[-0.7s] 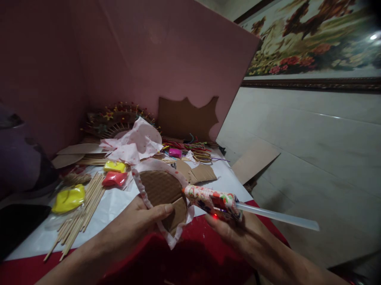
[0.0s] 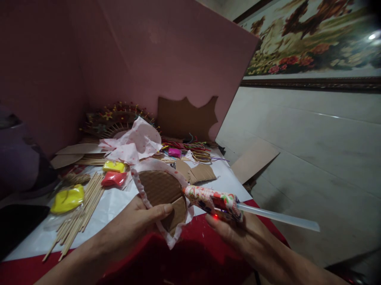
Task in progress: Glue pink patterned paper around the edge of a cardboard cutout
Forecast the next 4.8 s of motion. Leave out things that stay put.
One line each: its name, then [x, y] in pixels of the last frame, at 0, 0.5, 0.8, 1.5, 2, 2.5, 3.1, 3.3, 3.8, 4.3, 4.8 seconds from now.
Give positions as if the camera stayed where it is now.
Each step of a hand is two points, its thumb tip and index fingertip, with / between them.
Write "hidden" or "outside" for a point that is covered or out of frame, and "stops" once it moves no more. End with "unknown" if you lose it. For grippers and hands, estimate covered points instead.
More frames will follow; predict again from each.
cardboard semicircle edged with pink paper: [163, 195] [162, 195] [161, 192] [158, 189] [155, 186] [157, 187] [154, 185] stops
floral hot glue gun: [215, 202] [215, 202] [213, 202] [254, 157] [210, 181] [210, 182] stops
left hand: [175, 207]/[183, 196] [174, 206]/[181, 195] [174, 204]/[180, 196] [173, 199]/[174, 195] [172, 196]/[174, 192] [174, 197]/[177, 193] [168, 195]/[176, 191] [168, 192]/[177, 188] [171, 196]/[178, 207] [172, 195]/[174, 212] [170, 195]/[169, 213]
right hand: [209, 215]/[196, 208] [208, 217]/[199, 215] [204, 218]/[197, 215] [240, 172]/[225, 173] [216, 188]/[210, 180] [206, 183]/[200, 182] [184, 191]/[178, 197] [182, 193]/[177, 202] [184, 190]/[178, 196] [187, 193]/[182, 210] [183, 196]/[187, 215]

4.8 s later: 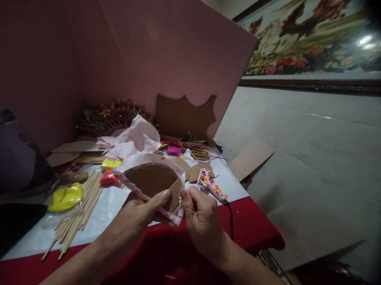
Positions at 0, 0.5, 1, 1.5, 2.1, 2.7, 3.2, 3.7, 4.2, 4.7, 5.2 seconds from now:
cardboard semicircle edged with pink paper: [154, 184] [154, 183] [160, 189] [158, 189] [156, 188] [159, 187] [161, 196] stops
left hand: [171, 192]/[170, 209] [172, 190]/[178, 205] [178, 197]/[187, 199] [174, 198]/[180, 191] [176, 198]/[181, 191] [174, 190]/[175, 182] [165, 183]/[170, 178] [167, 185]/[174, 179] [165, 183]/[171, 176] [164, 184]/[174, 177] [166, 185]/[174, 180]
right hand: [184, 193]/[188, 212] [189, 184]/[184, 205] [187, 185]/[187, 198] [188, 187]/[188, 210] [183, 190]/[184, 208] [183, 192]/[182, 205] [189, 188]/[183, 205] [189, 186]/[186, 196] [206, 181]/[205, 187] [181, 191]/[179, 205] [181, 191]/[185, 214]

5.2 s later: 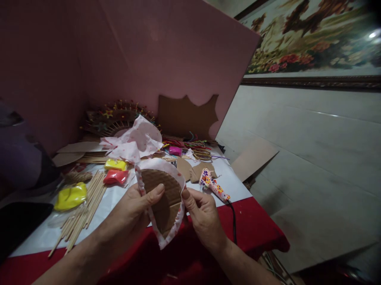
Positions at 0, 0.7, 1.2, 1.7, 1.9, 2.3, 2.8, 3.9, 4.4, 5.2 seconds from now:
floral hot glue gun: [211, 183] [211, 183] [211, 183] [211, 183] [211, 183] [211, 183] [211, 183] [238, 170] [244, 175] [227, 181]
small angular cardboard scrap: [203, 171] [203, 171] [203, 171] [203, 171] [203, 171] [203, 171] [203, 171] [213, 169] [200, 211] [205, 175]
left hand: [167, 185]/[176, 180] [170, 185]/[177, 179] [168, 183]/[176, 180] [164, 180]/[171, 175] [164, 180]/[170, 175] [166, 181]/[172, 175] [165, 181]/[172, 175] [171, 190]/[176, 182] stops
right hand: [183, 191]/[186, 214] [185, 189]/[183, 211] [182, 193]/[186, 215] [210, 201]/[190, 199] [231, 224]/[217, 218] [186, 223]/[170, 203] [197, 232]/[182, 211] [226, 178]/[223, 177] [233, 186]/[223, 184] [220, 189]/[210, 187]

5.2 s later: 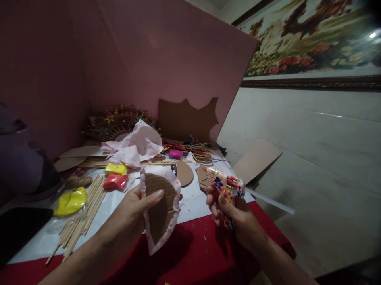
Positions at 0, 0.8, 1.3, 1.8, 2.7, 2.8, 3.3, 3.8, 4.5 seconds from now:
cardboard semicircle edged with pink paper: [161, 206] [162, 210] [163, 211] [164, 214] [164, 218] [164, 218] [165, 223] [166, 225] [164, 227]
floral hot glue gun: [226, 185] [211, 212] [212, 211] [211, 208] [208, 205] [208, 205] [206, 205] [203, 204] [199, 204]
left hand: [169, 192]/[172, 186] [169, 195]/[173, 186] [169, 197]/[174, 191] [171, 199]/[177, 195] [173, 201]/[179, 195] [173, 202]/[180, 196] [175, 208]/[182, 200] [177, 211]/[186, 204] [177, 213]/[185, 204]
right hand: [219, 194]/[210, 191] [205, 230]/[193, 209] [204, 229]/[197, 232] [201, 225]/[190, 220] [201, 225]/[188, 200] [201, 224]/[187, 199] [196, 223]/[182, 198] [194, 221]/[179, 208] [187, 227]/[173, 201]

